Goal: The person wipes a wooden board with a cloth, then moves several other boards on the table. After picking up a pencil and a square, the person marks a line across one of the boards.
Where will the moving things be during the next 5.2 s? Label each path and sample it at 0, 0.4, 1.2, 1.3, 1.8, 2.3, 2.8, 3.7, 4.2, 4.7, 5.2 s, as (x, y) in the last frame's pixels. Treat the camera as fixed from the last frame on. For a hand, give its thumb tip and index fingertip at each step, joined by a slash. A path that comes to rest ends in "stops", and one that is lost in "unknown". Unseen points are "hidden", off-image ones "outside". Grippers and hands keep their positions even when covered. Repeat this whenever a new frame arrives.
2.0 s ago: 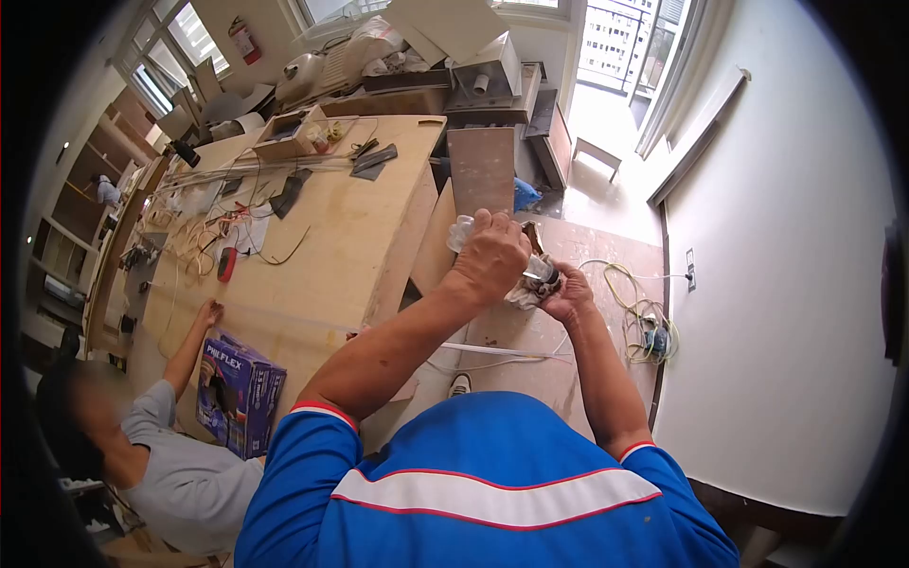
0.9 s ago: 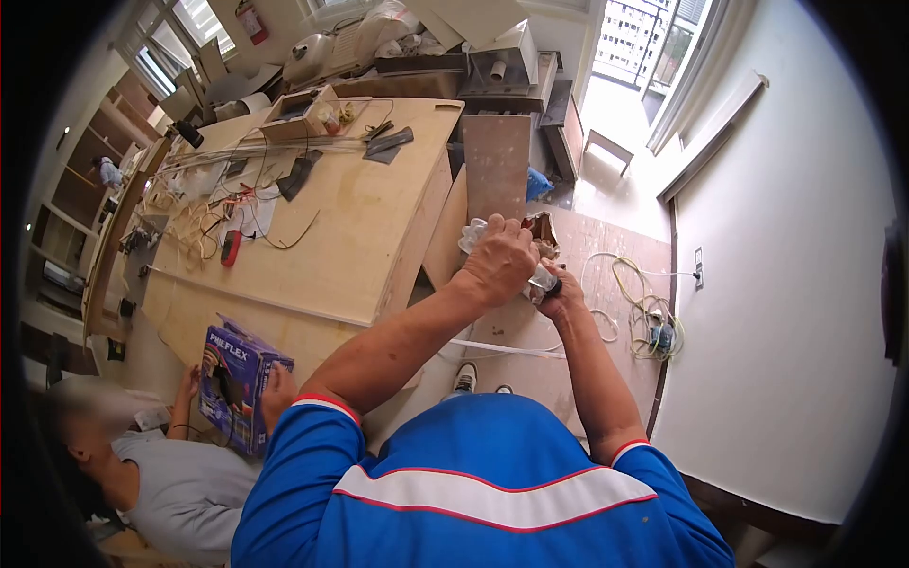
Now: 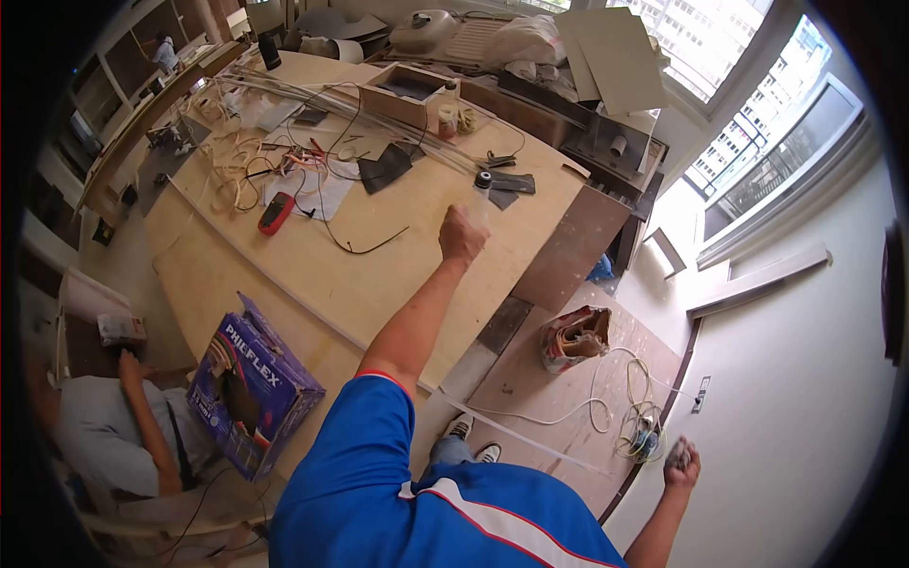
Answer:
clear plastic bottle with black cap: (473, 204) (459, 196) (455, 210) (455, 210) (455, 210) (455, 210) (455, 210) hidden hidden hidden hidden
stained white cloth rag: (679, 454) (660, 519) (600, 508) (580, 501) (473, 519) (333, 509) (262, 408) (143, 307) (124, 251) (103, 232) (85, 239)
left hand: (487, 230)/(466, 210) (476, 210)/(450, 192) (459, 488)/(452, 481) (435, 521)/(427, 511) outside/(343, 564) (290, 563)/(290, 560) (265, 522)/(266, 520) (172, 413)/(172, 416) (143, 350)/(145, 354) (125, 353)/(128, 358) (100, 310)/(102, 315)
right hand: (691, 446)/(691, 443) (682, 504)/(672, 515) (619, 499)/(608, 496) (592, 493)/(590, 489) (474, 508)/(465, 504) (312, 483)/(313, 493) (261, 410)/(260, 384) (138, 301)/(144, 284) (121, 245)/(127, 240) (100, 234)/(105, 233) (82, 239)/(86, 239)

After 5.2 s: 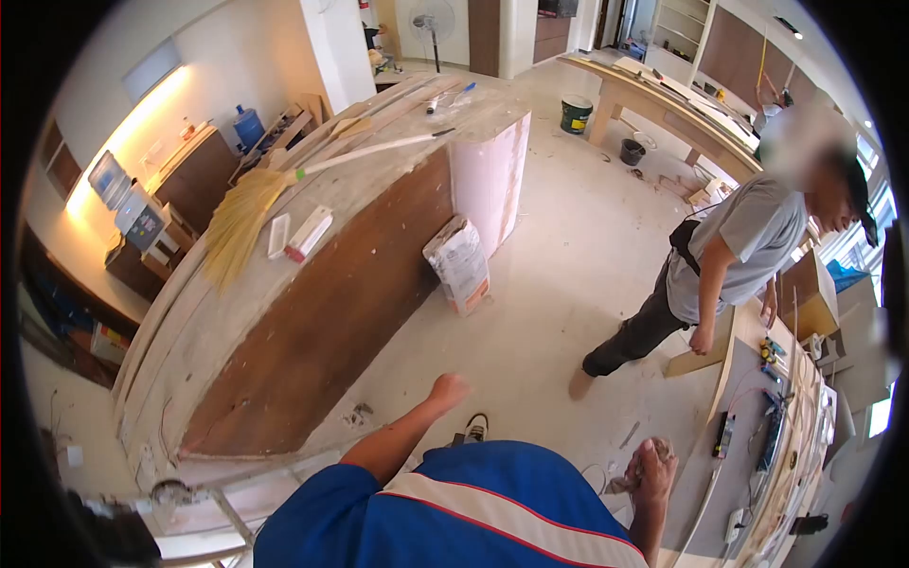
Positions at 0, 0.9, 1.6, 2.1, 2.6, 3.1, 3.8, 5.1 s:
stained white cloth rag: (642, 466) (598, 171) (616, 121) (626, 114) (647, 102) (680, 123) (694, 121) (745, 154)
left hand: (471, 390)/(463, 390) (596, 159)/(596, 156) (609, 127)/(609, 116) (618, 108)/(626, 120) (648, 97)/(650, 99) (682, 125)/(681, 128) (695, 121)/(695, 122) (743, 153)/(746, 153)
right hand: (646, 440)/(642, 449) (591, 169)/(598, 176) (611, 114)/(611, 121) (638, 107)/(631, 107) (648, 101)/(644, 108) (684, 121)/(683, 124) (715, 135)/(713, 136) (754, 164)/(753, 167)

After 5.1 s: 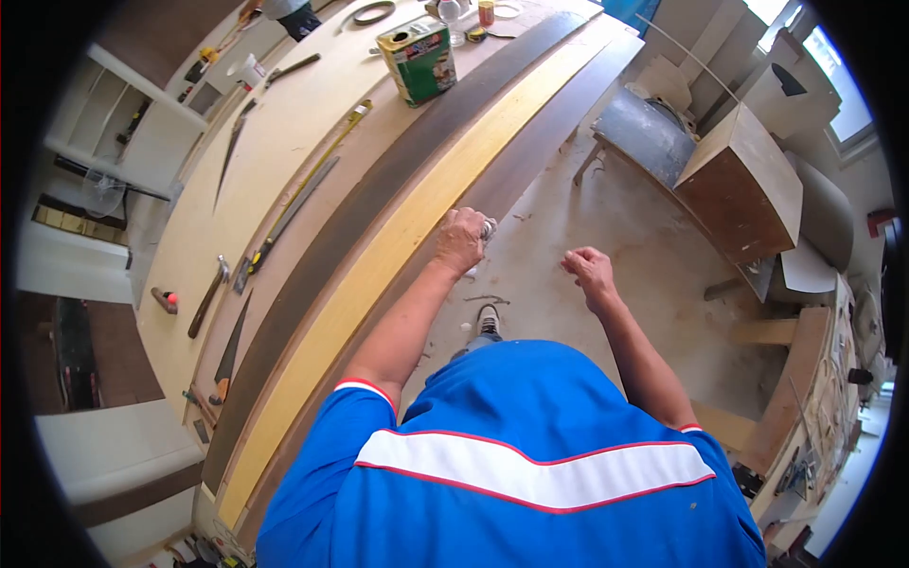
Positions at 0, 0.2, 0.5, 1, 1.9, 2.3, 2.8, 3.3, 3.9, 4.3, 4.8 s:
stained white cloth rag: (486, 229) (487, 229) (490, 227) (482, 216) hidden hidden (498, 208) (465, 208) (443, 230) (452, 220) (448, 221)
left hand: (478, 236)/(483, 225) (486, 239)/(485, 227) (485, 225)/(488, 217) (477, 224)/(482, 213) (491, 219)/(493, 218) (498, 212)/(498, 212) (492, 210)/(497, 210) (460, 214)/(466, 210) (440, 237)/(444, 234) (447, 226)/(451, 223) (444, 225)/(448, 223)
right hand: (567, 254)/(566, 259) (562, 216)/(565, 217) (534, 177)/(533, 158) (532, 165)/(527, 149) (534, 174)/(525, 149) stops

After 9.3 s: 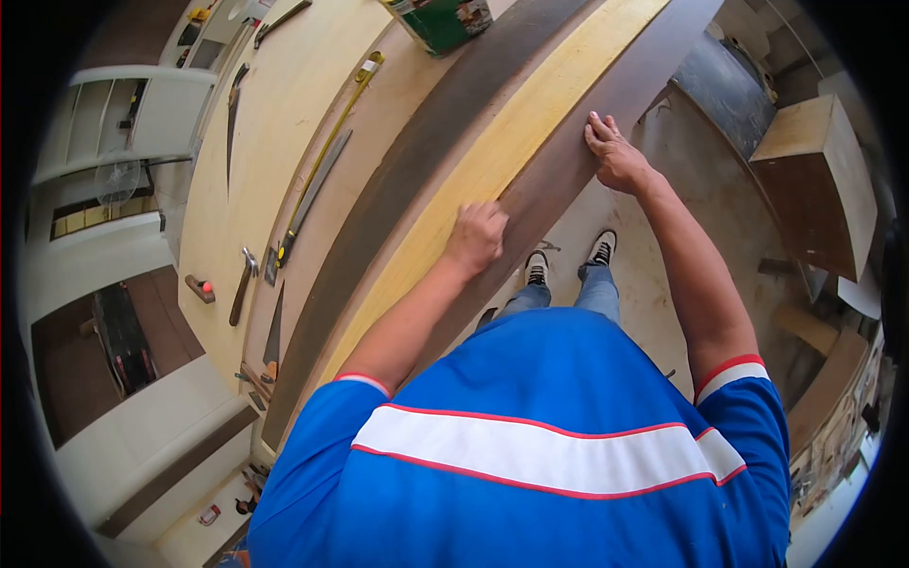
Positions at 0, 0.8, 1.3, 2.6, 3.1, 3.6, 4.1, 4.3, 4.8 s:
stained white cloth rag: hidden hidden hidden hidden (456, 251) (484, 248) (512, 244) (505, 257) (493, 271)
left hand: (496, 227)/(504, 223) (508, 220)/(511, 219) (496, 242)/(496, 241) (545, 165)/(548, 166) (451, 230)/(446, 226) (520, 201)/(525, 200) (516, 208)/(520, 209) (512, 214)/(514, 216) (511, 209)/(513, 209)

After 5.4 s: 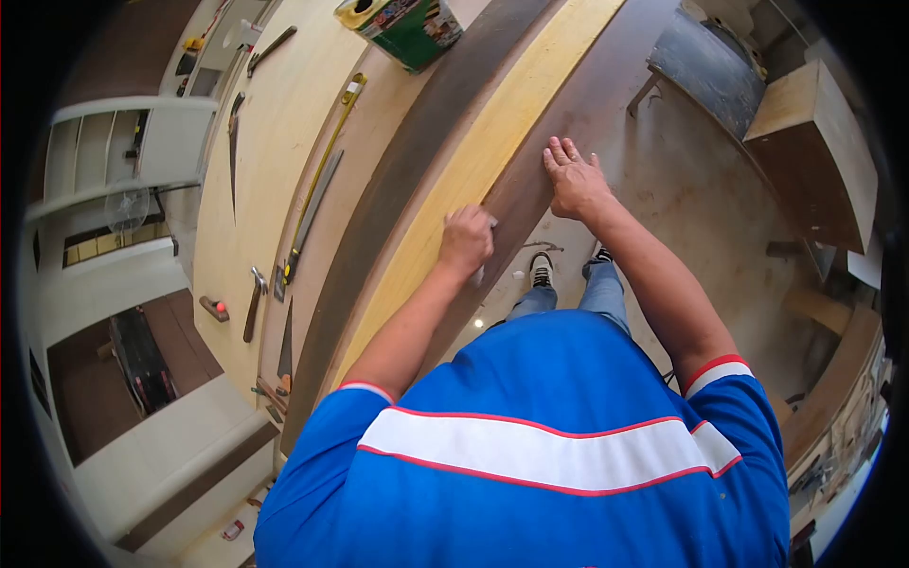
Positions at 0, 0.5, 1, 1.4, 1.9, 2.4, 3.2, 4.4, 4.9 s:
stained white cloth rag: (479, 270) (482, 247) (481, 242) (485, 239) (489, 267) (481, 286) (485, 275) (447, 284) (465, 264)
left hand: (486, 228)/(488, 227) (481, 242)/(485, 242) (484, 239)/(484, 239) (482, 241)/(485, 240) (488, 225)/(479, 215) (464, 249)/(457, 245) (496, 281)/(473, 257) (449, 229)/(455, 232) (499, 280)/(457, 268)
right hand: (558, 199)/(551, 150) (558, 200)/(550, 150) (562, 194)/(552, 148) (561, 196)/(551, 151) (564, 196)/(551, 151) (563, 194)/(548, 150) (545, 101)/(546, 104) (549, 93)/(537, 92) (558, 82)/(547, 88)

